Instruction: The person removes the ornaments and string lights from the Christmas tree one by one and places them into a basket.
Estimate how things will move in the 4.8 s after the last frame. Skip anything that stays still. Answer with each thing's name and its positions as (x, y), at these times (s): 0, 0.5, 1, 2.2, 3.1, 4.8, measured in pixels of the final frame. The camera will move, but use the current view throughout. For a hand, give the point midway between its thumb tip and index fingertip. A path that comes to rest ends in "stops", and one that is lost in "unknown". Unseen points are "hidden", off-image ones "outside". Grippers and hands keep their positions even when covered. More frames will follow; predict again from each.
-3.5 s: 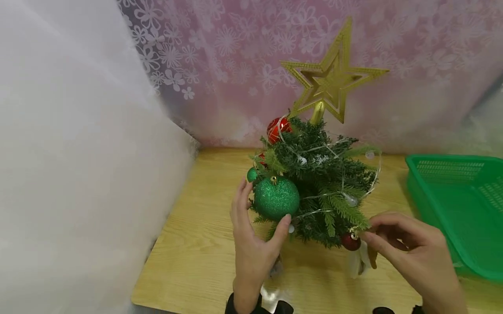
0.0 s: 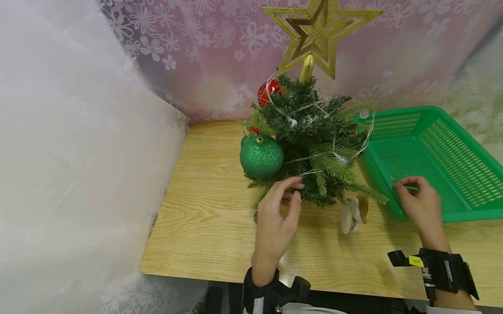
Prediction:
left hand: (304, 186) (308, 190) (281, 190) (330, 215) (381, 218) (295, 176)
right hand: (399, 183) (385, 186) (384, 184) (401, 185) (390, 187) unknown

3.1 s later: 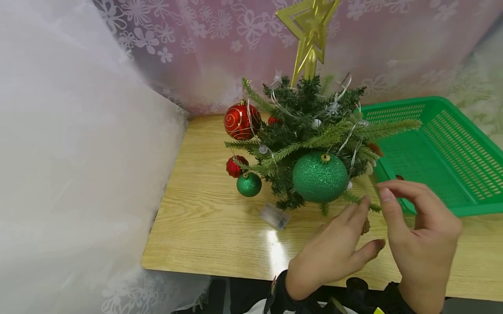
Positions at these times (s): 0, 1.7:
left hand: (377, 217) (288, 172)

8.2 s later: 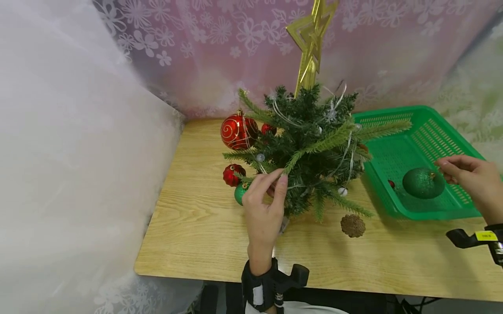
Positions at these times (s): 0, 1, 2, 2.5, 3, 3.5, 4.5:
large green glitter bauble: (423, 183) (417, 198) stops
gold star tree topper: (311, 37) (311, 37) (311, 39) (314, 33) (315, 20) (341, 1) hidden
left hand: (289, 175) (291, 175) (293, 177) (295, 178) (297, 178) stops
right hand: (438, 161) (428, 151) (319, 66) (328, 72) (330, 62) (356, 32) unknown

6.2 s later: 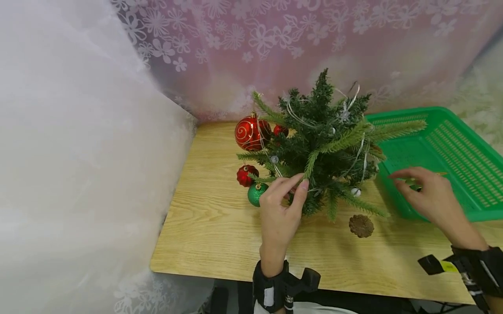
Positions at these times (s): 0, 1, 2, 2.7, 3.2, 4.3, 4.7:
green plastic basket: (436, 163) (436, 163) (436, 163) (436, 163) (436, 163) (425, 164) (430, 163)
brown pine cone ornament: (361, 226) (361, 226) (374, 223) (390, 219) (426, 204) hidden hidden
left hand: (309, 179) (309, 179) (309, 180) (309, 180) (311, 180) (314, 180) (326, 184)
right hand: (395, 181) (380, 206) (405, 216) (423, 213) (459, 195) (429, 210) (418, 210)

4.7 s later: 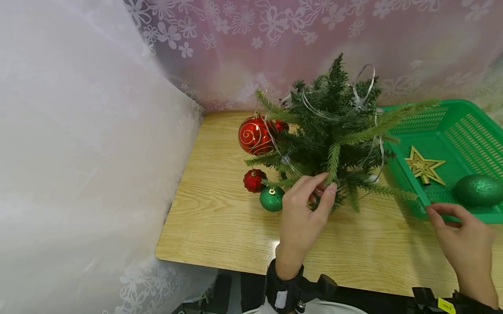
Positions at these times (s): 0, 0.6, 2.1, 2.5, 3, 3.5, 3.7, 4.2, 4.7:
small green glitter bauble: (272, 198) (272, 198) (312, 223) (318, 227) (308, 243) (324, 238) (328, 237) (328, 232) (323, 211)
left hand: (337, 182) (366, 193) (284, 192) (289, 191) (290, 195) (294, 197) (295, 198) (296, 198) (300, 200)
right hand: (434, 208) (400, 212) (309, 213) (318, 212) (316, 216) (334, 209) (335, 206) (324, 200) (316, 203)

